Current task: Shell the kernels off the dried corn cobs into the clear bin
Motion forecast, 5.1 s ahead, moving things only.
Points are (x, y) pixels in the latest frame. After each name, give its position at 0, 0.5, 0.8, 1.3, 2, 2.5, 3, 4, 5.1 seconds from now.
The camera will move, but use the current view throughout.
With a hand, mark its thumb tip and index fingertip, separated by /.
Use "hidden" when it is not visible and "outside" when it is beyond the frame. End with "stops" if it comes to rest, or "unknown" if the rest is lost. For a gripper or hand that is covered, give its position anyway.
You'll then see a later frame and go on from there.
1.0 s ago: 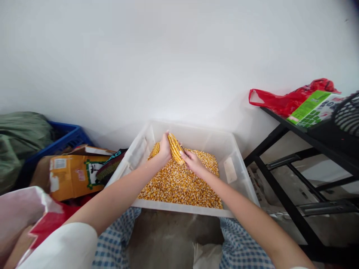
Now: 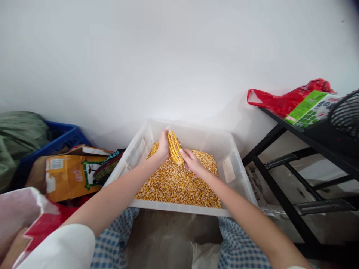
right hand: (183, 151)/(178, 152) (189, 157)/(181, 151) (190, 158)/(182, 150) (186, 158)/(184, 161) (189, 156)/(187, 158) (185, 160)/(183, 164) (186, 159)/(182, 162) (187, 158)/(183, 156) (186, 158)/(184, 162)

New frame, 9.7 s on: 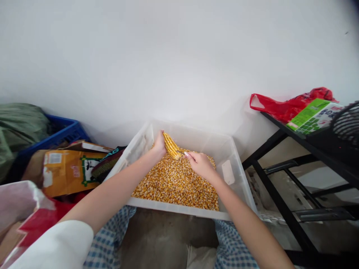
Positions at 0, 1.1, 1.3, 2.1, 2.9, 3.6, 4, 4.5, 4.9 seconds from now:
dried yellow corn cob: (172, 146) (173, 147) (174, 147) (178, 152) (181, 157) (181, 160) (181, 161) (184, 160) (185, 158)
small green-handled metal pick: (187, 154) (186, 156) (189, 175) stops
right hand: (187, 155)/(186, 160) (187, 157)/(186, 161) (188, 153)/(186, 158) (181, 156)/(177, 153) (180, 159)/(178, 155) (181, 158)/(178, 157) (182, 158)/(179, 157) (185, 155)/(181, 154) (187, 152)/(182, 151)

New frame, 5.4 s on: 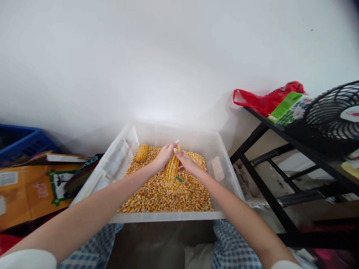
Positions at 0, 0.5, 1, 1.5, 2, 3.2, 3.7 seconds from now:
dried yellow corn cob: (173, 164) (173, 163) (173, 163) (174, 161) (172, 163) (168, 150) (171, 154)
left hand: (177, 143)/(179, 149) (175, 141)/(179, 148) (176, 140)/(181, 145) (177, 139)/(181, 146) (176, 141)/(179, 148) (162, 128)/(169, 135) (168, 133)/(174, 138)

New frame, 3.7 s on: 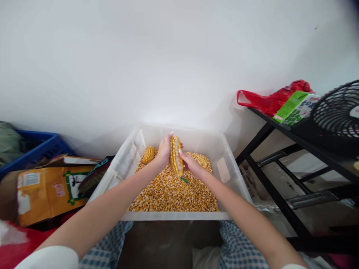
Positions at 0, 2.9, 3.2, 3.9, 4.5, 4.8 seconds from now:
right hand: (179, 153)/(173, 153) (173, 165)/(171, 162) (175, 162)/(171, 162) (176, 161)/(172, 163) (173, 165)/(170, 163) (175, 163)/(171, 163)

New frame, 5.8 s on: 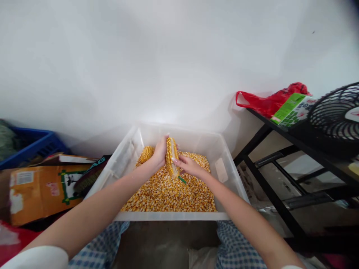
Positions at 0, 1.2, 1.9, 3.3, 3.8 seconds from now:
dried yellow corn cob: (172, 157) (185, 146) (185, 148) (185, 152) (185, 152)
left hand: (169, 135)/(175, 141) (186, 163)/(186, 148) (188, 162)/(186, 150) (185, 165)/(183, 154) (185, 166)/(184, 153)
right hand: (174, 162)/(171, 162) (186, 148)/(185, 146) (186, 150)/(184, 148) (192, 146)/(188, 148) (195, 144)/(189, 148)

